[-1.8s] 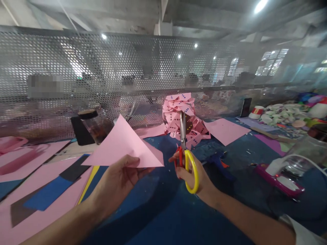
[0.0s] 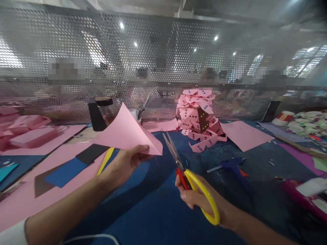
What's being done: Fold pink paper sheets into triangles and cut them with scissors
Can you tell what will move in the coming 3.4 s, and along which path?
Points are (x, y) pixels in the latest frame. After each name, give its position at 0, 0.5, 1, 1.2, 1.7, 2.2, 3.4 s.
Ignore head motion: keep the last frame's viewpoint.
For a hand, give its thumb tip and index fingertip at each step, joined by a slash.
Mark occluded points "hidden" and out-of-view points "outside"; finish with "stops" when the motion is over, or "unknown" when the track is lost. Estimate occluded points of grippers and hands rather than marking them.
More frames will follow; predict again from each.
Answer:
pink paper sheet with diagonal fold: (126, 133) (113, 128) (117, 128) stops
scissors with red and yellow handles: (183, 174) (180, 180) (179, 182) stops
left hand: (149, 148)/(147, 148) (139, 137)/(136, 137) (141, 139)/(140, 139) (142, 141)/(142, 143) (146, 145)/(146, 147) stops
right hand: (180, 196)/(178, 188) (179, 204)/(177, 197) (180, 205)/(175, 198) (179, 205)/(175, 198) (178, 204)/(176, 197) (179, 204)/(176, 198) (182, 210)/(174, 199)

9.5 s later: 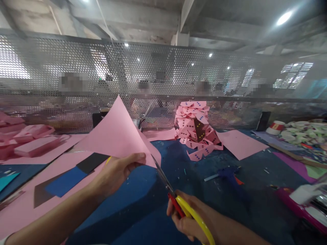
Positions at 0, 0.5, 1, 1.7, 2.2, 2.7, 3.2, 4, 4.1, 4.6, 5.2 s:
pink paper sheet with diagonal fold: (119, 135) (41, 117) (47, 150) (116, 167) (149, 196) (150, 195) (150, 204) (150, 205) (150, 205) (150, 206) (150, 210)
scissors with red and yellow handles: (175, 195) (182, 171) (172, 156) (172, 153) stops
left hand: (144, 154)/(143, 157) (110, 137)/(111, 139) (104, 165)/(105, 166) (144, 173)/(151, 171) (125, 187)/(137, 152) (133, 175)/(139, 162) (146, 191)/(154, 176) (152, 194)/(159, 178) (152, 194)/(159, 177) (151, 190)/(155, 174) (152, 189)/(152, 170)
right hand: (172, 227)/(170, 216) (180, 185)/(182, 175) (170, 163)/(171, 152) (158, 190)/(158, 158) (173, 155)/(184, 165) (160, 157)/(168, 163) (160, 164)/(165, 169) (170, 158)/(171, 159) (166, 162)/(167, 163) (162, 163)/(166, 168) (156, 161)/(161, 166)

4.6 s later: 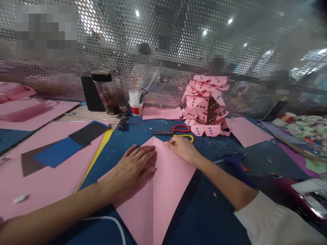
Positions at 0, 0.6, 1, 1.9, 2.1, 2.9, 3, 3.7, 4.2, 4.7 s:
right hand: (166, 143)/(170, 148) (159, 140)/(164, 146) (161, 140)/(164, 145) (163, 141)/(163, 146) (162, 140)/(164, 146) (162, 143)/(168, 149) (162, 143)/(168, 149) (167, 148)/(177, 155) stops

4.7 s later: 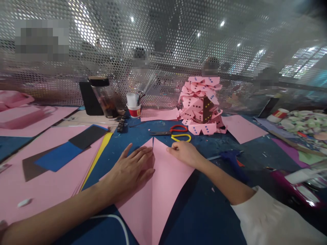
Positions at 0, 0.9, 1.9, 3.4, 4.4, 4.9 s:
left hand: (152, 169)/(156, 154) (153, 172)/(157, 157) (153, 172)/(156, 157) (152, 181)/(157, 159) (149, 177)/(158, 166) (150, 178)/(158, 165)
right hand: (168, 149)/(175, 156) (169, 151)/(175, 156) (176, 155)/(183, 163) (180, 157)/(188, 163) (182, 160)/(193, 166) (183, 161)/(194, 167)

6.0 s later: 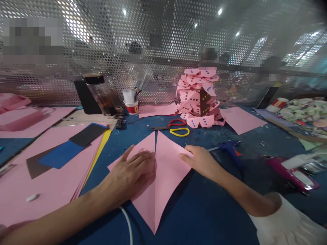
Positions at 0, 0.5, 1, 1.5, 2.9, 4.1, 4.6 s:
pink paper sheet with diagonal fold: (155, 173) (155, 172) (155, 170) (156, 170) (155, 171) (157, 155) (159, 148)
left hand: (150, 169)/(158, 159) (150, 170)/(158, 160) (149, 168)/(158, 156) (150, 170)/(157, 156) (147, 169)/(158, 162) (131, 142)/(133, 132) (132, 141)/(130, 130)
right hand: (182, 154)/(192, 158) (180, 152)/(193, 156) (181, 153)/(193, 157) (182, 154)/(194, 157) (181, 153)/(185, 162) (191, 147)/(194, 154) (190, 140)/(191, 146)

